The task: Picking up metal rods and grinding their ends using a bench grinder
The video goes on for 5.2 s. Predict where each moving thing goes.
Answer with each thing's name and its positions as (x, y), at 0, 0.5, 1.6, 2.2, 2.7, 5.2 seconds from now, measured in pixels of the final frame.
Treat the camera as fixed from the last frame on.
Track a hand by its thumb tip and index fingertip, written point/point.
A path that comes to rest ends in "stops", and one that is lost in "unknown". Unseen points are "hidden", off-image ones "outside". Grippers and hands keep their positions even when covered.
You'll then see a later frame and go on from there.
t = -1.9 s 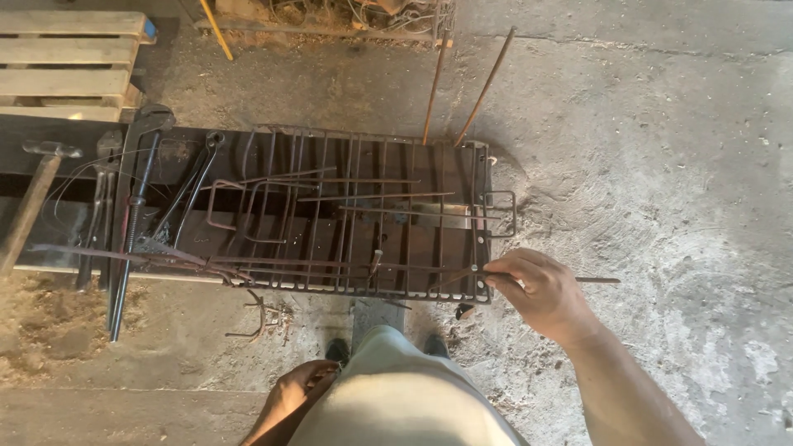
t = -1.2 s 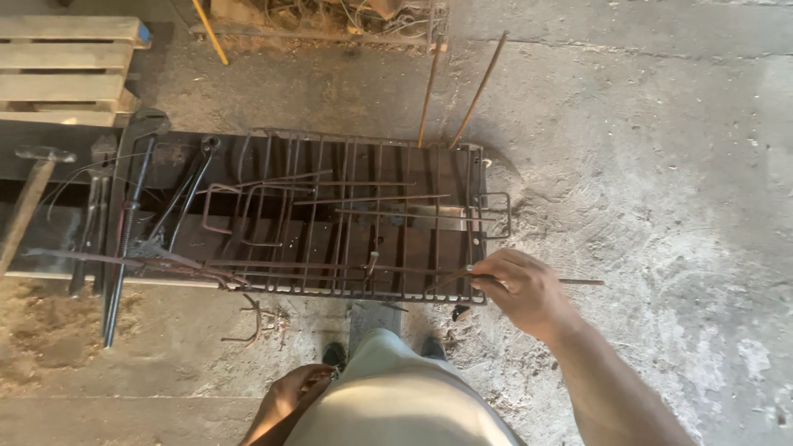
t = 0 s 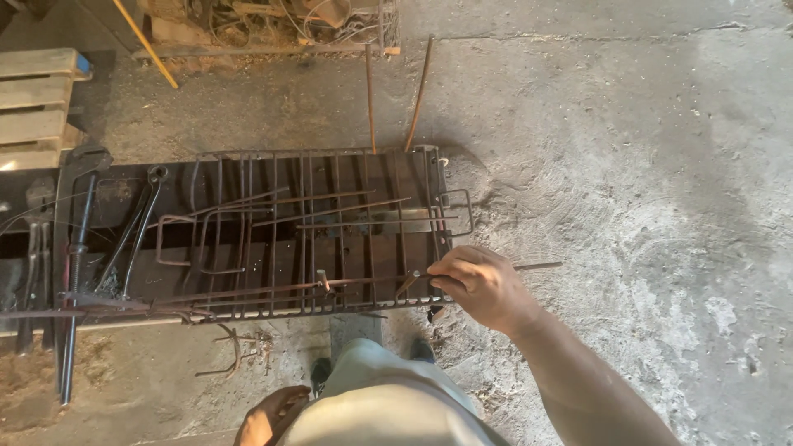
thin dark metal rod: (444, 274) (444, 275) (573, 283) (523, 369) (488, 377) outside
left hand: (307, 398)/(309, 389) (304, 397)/(311, 389) (402, 400)/(394, 392) (504, 385)/(503, 361) (467, 388)/(471, 383) outside
right hand: (431, 282)/(430, 274) (433, 281)/(435, 272) (565, 285)/(558, 281) (517, 371)/(520, 371) (485, 385)/(499, 383) outside

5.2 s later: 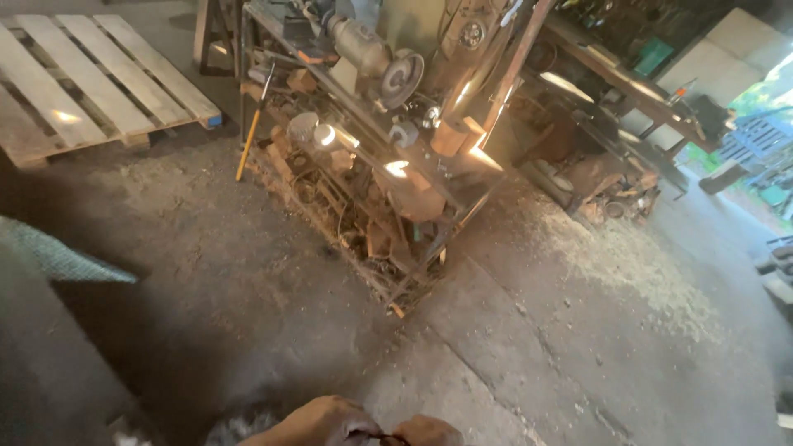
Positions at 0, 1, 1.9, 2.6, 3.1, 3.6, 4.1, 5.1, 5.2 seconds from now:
thin dark metal rod: (387, 437) (382, 139) (369, 68) (379, 68) stops
black grinder switch lever: hidden hidden hidden hidden (395, 105) (396, 130) (394, 114) (390, 79) (390, 79)
left hand: (374, 443)/(378, 442) (376, 134)/(381, 136) (358, 64)/(354, 63) (370, 60)/(366, 62) (369, 66)/(365, 66) (368, 66)/(365, 65) (370, 65)/(363, 60) (372, 58)/(366, 56) (373, 56)/(367, 55)
right hand: (390, 441)/outside (384, 142)/(392, 153) (369, 71)/(375, 72) (387, 75)/(391, 76) (387, 105)/(383, 108) (391, 124)/(387, 139) (388, 92)/(388, 90) (394, 79)/(396, 79) (393, 78)/(396, 77)

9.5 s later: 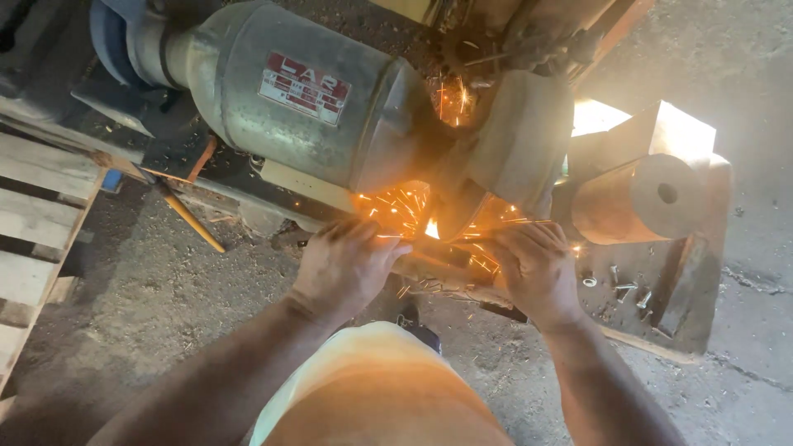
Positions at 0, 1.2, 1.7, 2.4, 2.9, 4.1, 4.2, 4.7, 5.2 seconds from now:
thin dark metal rod: (429, 240) (430, 241) (429, 241) (430, 241) (433, 242) (339, 392) (342, 395) (520, 412) (718, 354)
black grinder switch lever: (501, 310) (501, 310) (501, 310) (501, 310) (501, 310) (521, 311) (511, 320) (522, 315) (522, 315)
left hand: (405, 242)/(383, 258) (400, 242)/(384, 253) (400, 240)/(384, 255) (395, 238)/(387, 256) (401, 240)/(385, 255) (313, 420)/(319, 405) (326, 414)/(333, 399) (477, 424)/(494, 415) (723, 360)/(719, 362)
right hand: (482, 240)/(487, 244) (490, 235)/(487, 240) (487, 236)/(493, 244) (485, 240)/(491, 245) (489, 242)/(488, 246) (503, 317)/(499, 345) (500, 315)/(504, 350) outside (748, 369)/(744, 363)

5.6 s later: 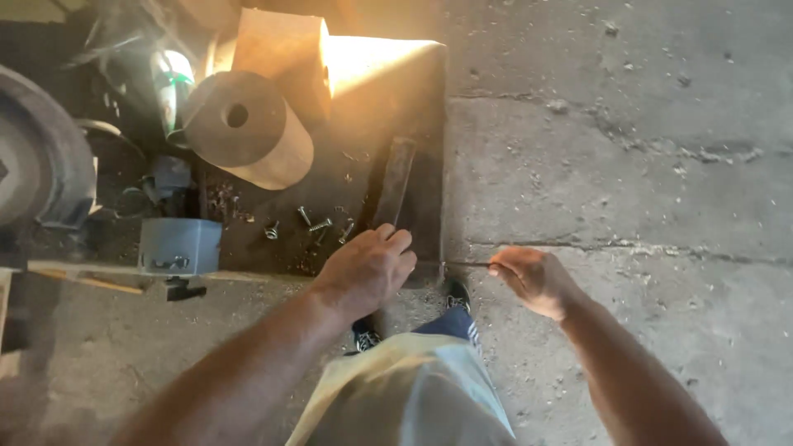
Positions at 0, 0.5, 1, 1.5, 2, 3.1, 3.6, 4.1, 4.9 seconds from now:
thin dark metal rod: (424, 263) (435, 257) (441, 256) (441, 249) (443, 255) (422, 251) (431, 251) (431, 250) (444, 262)
left hand: (406, 266)/(399, 271) (419, 260)/(430, 240) (433, 260)/(440, 210) (437, 250)/(439, 205) (435, 257)/(440, 211) (401, 250)/(396, 249) (408, 254)/(426, 219) (407, 251)/(425, 215) (414, 245)/(426, 209)
right hand: (494, 270)/(491, 272) (496, 259)/(489, 257) (495, 266)/(492, 259) (488, 252)/(487, 250) (477, 249)/(472, 253) (485, 259)/(509, 275) (486, 267)/(514, 269) (489, 266)/(512, 263) (493, 289)/(512, 294)

